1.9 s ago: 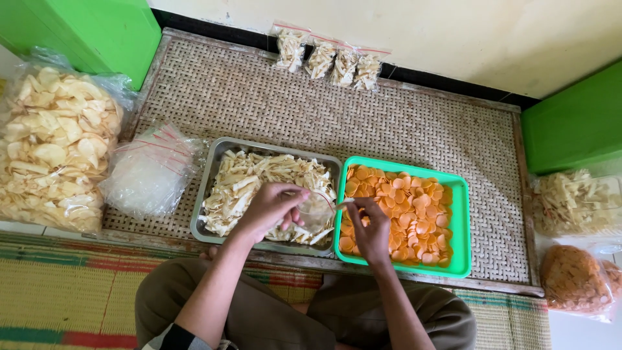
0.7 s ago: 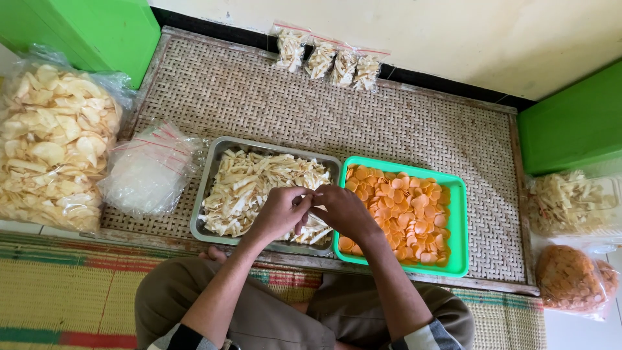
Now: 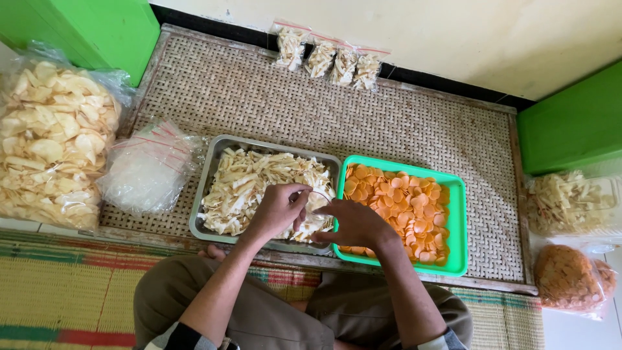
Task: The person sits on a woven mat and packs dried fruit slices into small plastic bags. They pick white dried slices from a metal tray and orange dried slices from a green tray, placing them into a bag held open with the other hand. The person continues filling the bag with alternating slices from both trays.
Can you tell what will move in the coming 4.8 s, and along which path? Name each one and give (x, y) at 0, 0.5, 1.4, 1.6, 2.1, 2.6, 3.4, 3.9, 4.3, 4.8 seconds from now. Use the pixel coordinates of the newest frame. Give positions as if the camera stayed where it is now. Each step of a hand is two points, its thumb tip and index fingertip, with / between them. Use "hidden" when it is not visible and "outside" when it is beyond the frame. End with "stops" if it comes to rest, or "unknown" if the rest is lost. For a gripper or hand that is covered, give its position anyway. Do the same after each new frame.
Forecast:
white dried slice: hidden hidden hidden hidden hidden hidden hidden (343, 199) (319, 199) hidden
right hand: (309, 237)/(317, 216) (321, 225)/(321, 225) (323, 224)/(320, 217) (324, 224)/(320, 219) (324, 227)/(320, 209) (337, 205)/(333, 194) (333, 199)/(332, 195) (356, 200)/(352, 196) (327, 198)/(325, 196) (331, 215)/(329, 211)

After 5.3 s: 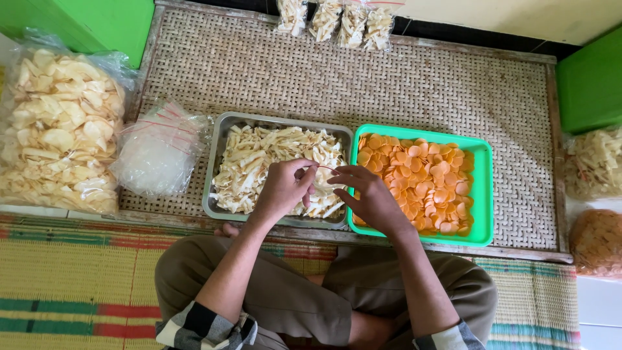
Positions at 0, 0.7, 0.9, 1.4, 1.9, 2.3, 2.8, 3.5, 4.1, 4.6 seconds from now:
white dried slice: hidden hidden hidden hidden (368, 179) (325, 175) hidden hidden hidden hidden
right hand: (338, 191)/(330, 184) (346, 191)/(341, 186) (343, 191)/(343, 190) (342, 191)/(342, 190) (377, 184)/(375, 174) (334, 178)/(337, 178) (322, 177)/(323, 178) (338, 201)/(336, 195) (340, 192)/(342, 192) (347, 192)/(347, 190)

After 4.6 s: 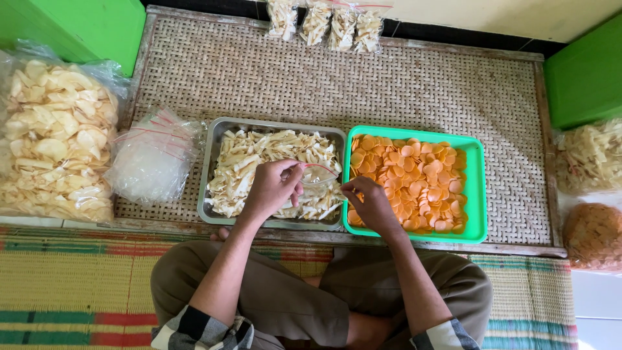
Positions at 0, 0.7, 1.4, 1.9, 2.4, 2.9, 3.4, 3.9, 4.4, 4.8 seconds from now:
pinch of white dried slices: hidden hidden hidden hidden (342, 190) (350, 170) (318, 175) hidden hidden hidden
right hand: (341, 193)/(341, 191) (343, 183)/(338, 174) (325, 176)/(322, 179) (344, 198)/(342, 190) (344, 195)/(344, 192) (359, 173)/(359, 167) (324, 180)/(324, 174) (333, 186)/(325, 176) (324, 195)/(318, 186) (342, 187)/(337, 170)

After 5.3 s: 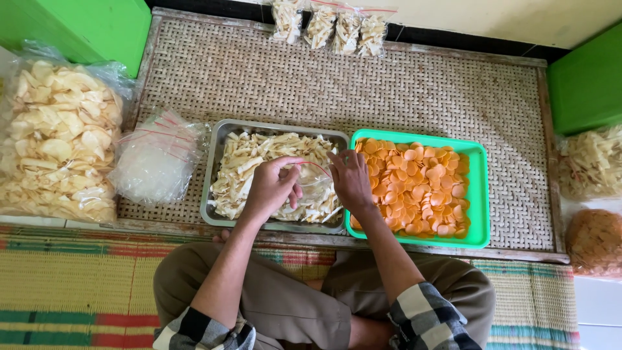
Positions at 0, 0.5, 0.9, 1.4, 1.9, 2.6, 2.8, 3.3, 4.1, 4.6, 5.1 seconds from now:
small clear zip bag with red seal: (312, 180) (312, 182) (315, 183) (319, 183) (318, 187) (316, 188) (316, 189) (317, 191) (316, 196) (313, 188) (317, 188)
white dried slice: hidden hidden hidden (343, 169) (317, 174) hidden hidden hidden hidden hidden hidden
left hand: (298, 171)/(306, 163) (299, 173)/(307, 166) (300, 173)/(308, 167) (303, 173)/(310, 167) (307, 174)/(314, 168) (306, 178)/(316, 170) (308, 180)/(317, 172) (312, 178)/(319, 172) (309, 182)/(313, 180) (300, 182)/(306, 175) (304, 180)/(311, 174)
right hand: (331, 167)/(329, 156) (333, 167)/(328, 160) (335, 169)/(331, 165) (349, 175)/(346, 168) (322, 182)/(319, 179) (333, 205)/(316, 194) (334, 206)/(322, 198) (332, 197)/(328, 198) (336, 200)/(326, 196) (347, 185)/(346, 172) (343, 177)/(342, 173)

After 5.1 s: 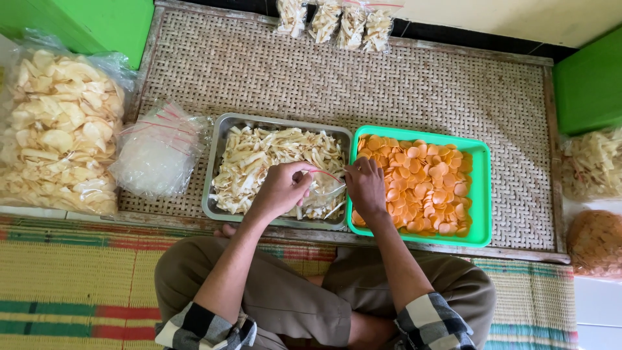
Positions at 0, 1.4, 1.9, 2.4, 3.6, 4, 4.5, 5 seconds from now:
left hand: (310, 178)/(317, 172) (315, 176)/(319, 171) (317, 174)/(323, 174) (317, 177)/(324, 174) (301, 167)/(307, 163) (301, 168)/(307, 164) (303, 170)/(307, 165) (309, 172)/(313, 166)
right hand: (347, 175)/(346, 171) (341, 177)/(339, 174) (331, 184)/(324, 185) (340, 209)/(330, 195) (336, 183)/(339, 178) (336, 179)/(339, 173) (343, 173)/(344, 173) (335, 174)/(328, 179)

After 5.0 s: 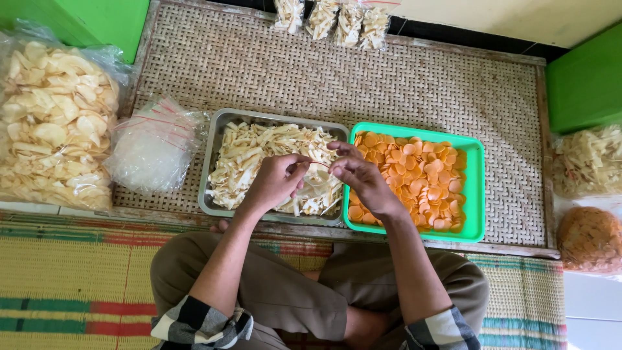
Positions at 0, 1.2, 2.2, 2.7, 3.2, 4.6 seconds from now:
right hand: (334, 170)/(327, 175) (331, 205)/(320, 188) (335, 178)/(331, 168) (343, 174)/(341, 172) (352, 169)/(344, 167) (329, 203)/(331, 194)

